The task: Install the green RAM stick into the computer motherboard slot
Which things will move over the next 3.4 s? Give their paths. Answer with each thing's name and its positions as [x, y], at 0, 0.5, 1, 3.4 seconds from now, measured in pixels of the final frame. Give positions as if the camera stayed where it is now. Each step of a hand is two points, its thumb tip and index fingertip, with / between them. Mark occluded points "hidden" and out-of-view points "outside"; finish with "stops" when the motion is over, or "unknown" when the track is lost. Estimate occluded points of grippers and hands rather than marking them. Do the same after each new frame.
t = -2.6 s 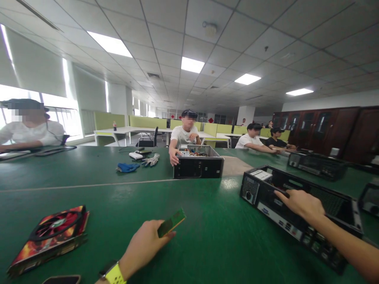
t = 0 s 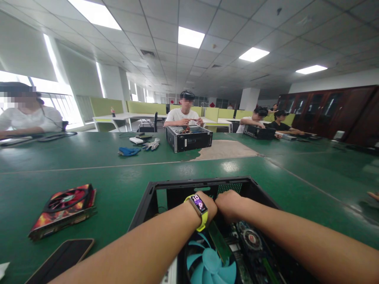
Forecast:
green RAM stick: [219, 241] [220, 239] [222, 239] [220, 194]
left hand: [204, 226]/[206, 218] [204, 227]/[206, 218] [204, 229]/[207, 217] [201, 190]/[198, 188]
right hand: [229, 223]/[222, 210] [232, 226]/[223, 212] [234, 230]/[223, 211] [184, 277]/[172, 250]

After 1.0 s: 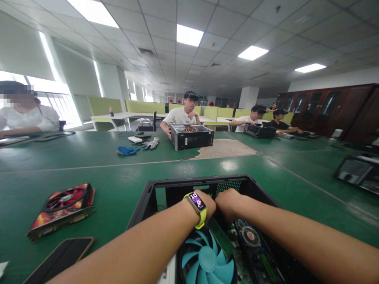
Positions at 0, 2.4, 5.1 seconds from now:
green RAM stick: [220, 237] [218, 192] hidden
left hand: [203, 226]/[206, 215] [199, 188]/[196, 186] unknown
right hand: [233, 227]/[222, 209] [184, 274]/[171, 248] outside

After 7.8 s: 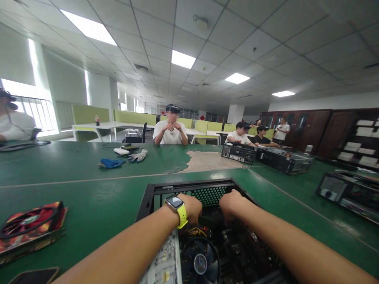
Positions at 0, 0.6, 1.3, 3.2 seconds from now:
left hand: [197, 227]/[197, 220] [202, 218]/[198, 210] [200, 240]/[207, 240] [193, 249]/[196, 243]
right hand: [216, 230]/[220, 217] [214, 222]/[213, 220] [223, 218]/[219, 212] [223, 233]/[213, 224]

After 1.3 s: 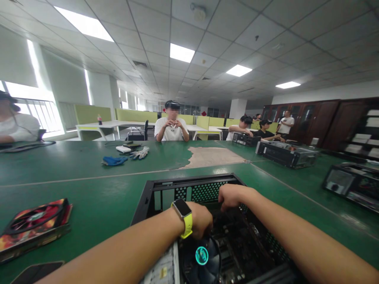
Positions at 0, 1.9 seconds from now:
left hand: [200, 236]/[208, 235] [195, 244]/[197, 238]
right hand: [224, 213]/[220, 207] [225, 228]/[215, 219]

